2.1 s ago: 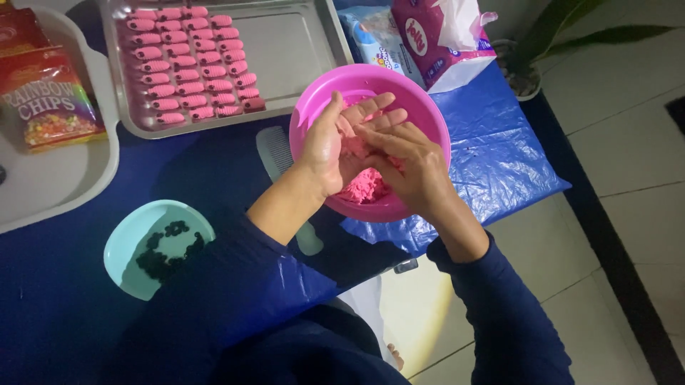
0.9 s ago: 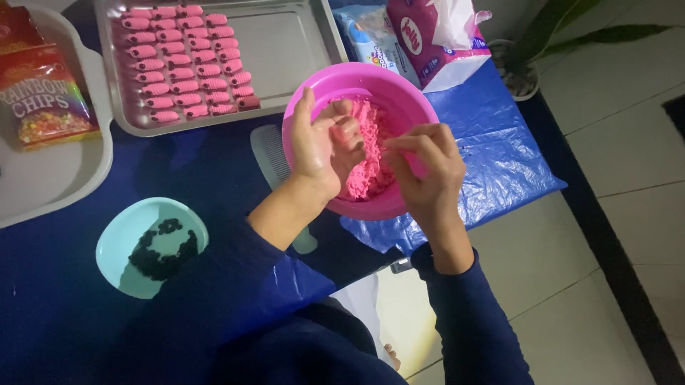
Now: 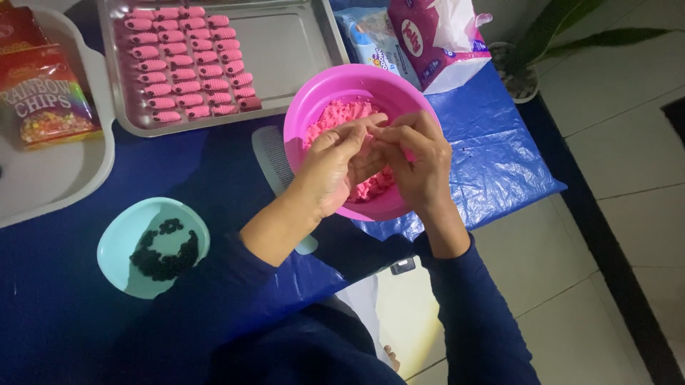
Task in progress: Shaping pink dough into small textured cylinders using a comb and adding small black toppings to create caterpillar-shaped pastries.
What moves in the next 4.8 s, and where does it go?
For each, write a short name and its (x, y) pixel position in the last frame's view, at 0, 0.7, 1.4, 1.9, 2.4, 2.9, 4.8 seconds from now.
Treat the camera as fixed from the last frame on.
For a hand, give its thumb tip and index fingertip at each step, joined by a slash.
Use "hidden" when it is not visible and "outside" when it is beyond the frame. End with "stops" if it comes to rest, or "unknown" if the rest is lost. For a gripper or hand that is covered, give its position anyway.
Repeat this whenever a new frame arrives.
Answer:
left hand: (364, 119)/(379, 113) (306, 101)/(349, 85) (337, 84)/(390, 91) (326, 95)/(382, 107) (341, 107)/(357, 93) (362, 118)/(386, 95) (358, 60)/(301, 36)
right hand: (379, 135)/(374, 132) (354, 159)/(352, 149) (361, 160)/(366, 157) (423, 164)/(408, 152) (450, 146)/(435, 108) (378, 164)/(336, 80) (324, 113)/(345, 60)

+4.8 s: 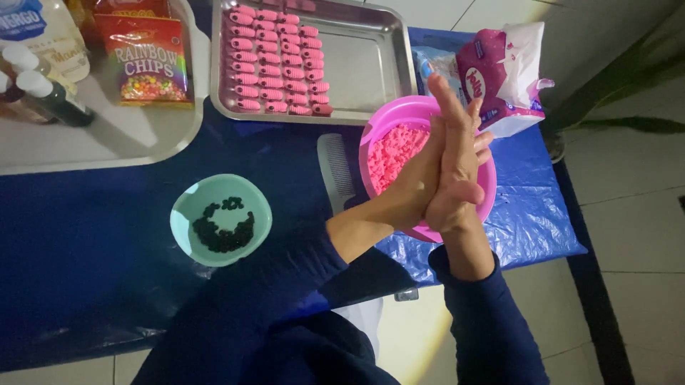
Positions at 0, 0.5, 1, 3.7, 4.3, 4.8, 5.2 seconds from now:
left hand: (460, 101)/(431, 72) (419, 106)/(456, 101) (443, 127)/(476, 153) (405, 165)/(436, 99) (437, 126)/(476, 130) (461, 148)/(491, 147) (439, 125)/(473, 125)
right hand: (410, 138)/(443, 97) (456, 212)/(423, 103) (497, 195)/(488, 90) (476, 151)/(471, 66) (566, 177)/(553, 91) (509, 156)/(484, 69) (503, 149)/(507, 60)

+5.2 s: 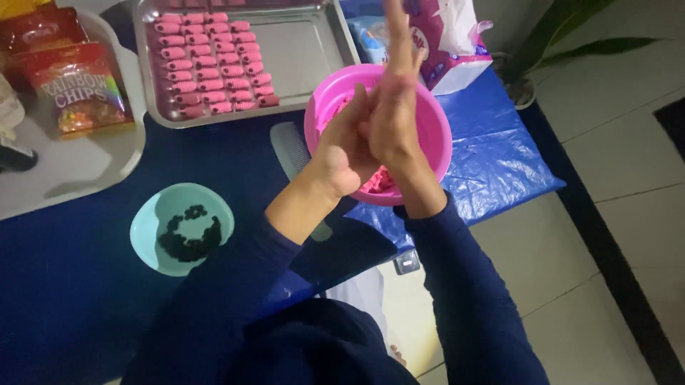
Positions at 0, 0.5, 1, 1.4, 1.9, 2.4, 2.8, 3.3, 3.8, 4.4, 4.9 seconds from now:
left hand: (362, 83)/(398, 76) (375, 78)/(406, 71) (321, 139)/(357, 75) (375, 91)/(397, 70) (378, 91)/(407, 80) (354, 85)/(394, 80) (340, 82)/(361, 86) (320, 70)/(373, 58) (348, 77)/(399, 69) (348, 84)/(387, 63) (350, 69)/(350, 20)
right hand: (417, 90)/outside (488, 119)/(459, 22) (373, 113)/(362, 24) (489, 102)/(460, 14) (458, 84)/(407, 9) (416, 72)/(393, 2) (526, 129)/(492, 65) (363, 129)/(363, 115) (363, 124)/(361, 115) (370, 127)/(347, 33) (346, 91)/(355, 51)

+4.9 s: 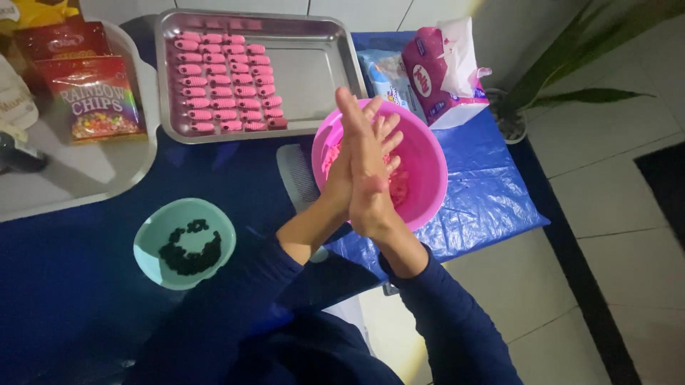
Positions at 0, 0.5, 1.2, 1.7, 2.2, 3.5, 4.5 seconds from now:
left hand: (362, 114)/(368, 79) (317, 101)/(367, 60) (373, 99)/(393, 90) (314, 115)/(333, 81) (348, 93)/(387, 91) (326, 97)/(389, 92) (336, 120)/(378, 93)
right hand: (355, 130)/(368, 100) (362, 171)/(342, 88) (451, 152)/(420, 63) (361, 111)/(355, 40) (385, 94)/(400, 18) (372, 90)/(383, 25) (387, 119)/(371, 51)

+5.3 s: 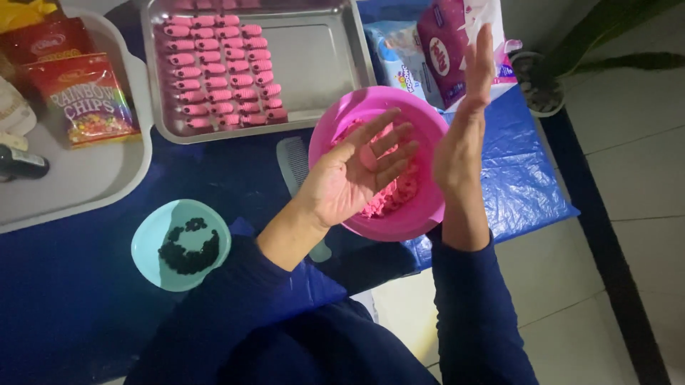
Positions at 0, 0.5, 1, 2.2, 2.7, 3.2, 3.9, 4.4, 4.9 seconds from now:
small pink dough piece: (367, 157) (358, 151) (411, 157) (398, 159) (362, 165) hidden hidden hidden (352, 170)
pale blue comb: (298, 186) (298, 186) (298, 186) (273, 214) (352, 178) (345, 163) (341, 163) (361, 184) (361, 189)
left hand: (366, 128)/(397, 113) (360, 134)/(370, 98) (279, 165)/(276, 137) (265, 196)/(256, 167) (327, 146)/(342, 129) (348, 149)/(358, 126) (324, 162)/(339, 133) (336, 182)/(334, 147) (333, 182)/(330, 151)
right hand: (475, 105)/(484, 34) (361, 167)/(369, 143) (405, 158)/(410, 152) (399, 164)/(393, 152) (362, 174)/(371, 163) (343, 124)/(347, 80) (324, 139)/(340, 73) (339, 123)/(344, 72) (345, 108)/(347, 83)

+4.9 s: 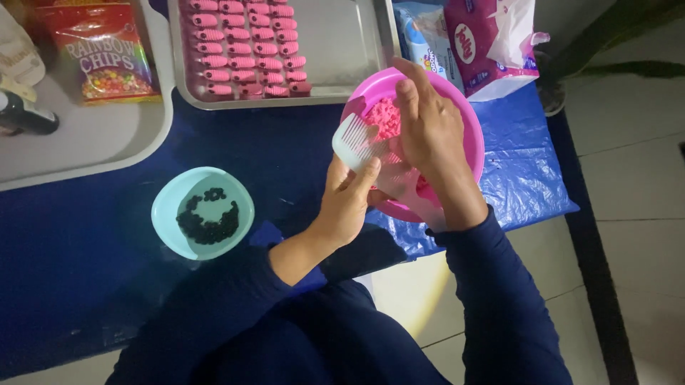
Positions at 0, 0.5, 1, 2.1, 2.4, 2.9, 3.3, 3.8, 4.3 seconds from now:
small pink dough piece: (395, 148) (387, 143) (383, 146) (113, 209) (98, 215) (80, 224) (92, 227) (103, 221) (110, 213)
pale blue comb: (387, 171) (375, 167) (296, 171) (328, 170) stops
small black chip: hidden hidden hidden hidden hidden (154, 224) (140, 220) (122, 215) (106, 210)
left hand: (374, 159)/(368, 129) (362, 153)/(348, 122) (290, 155)/(268, 116) (53, 171)/(121, 124) (32, 174)/(102, 132) (35, 189)/(93, 142) (56, 190)/(112, 146) (68, 184)/(127, 145) (50, 180)/(108, 135)
right hand: (405, 82)/(394, 60) (397, 154)/(407, 128) (389, 154)/(391, 147) (204, 217)/(213, 211) (208, 233)/(218, 224) (159, 221)/(154, 221) (117, 213)/(106, 211) (117, 206)/(101, 212) (187, 219)/(181, 201)

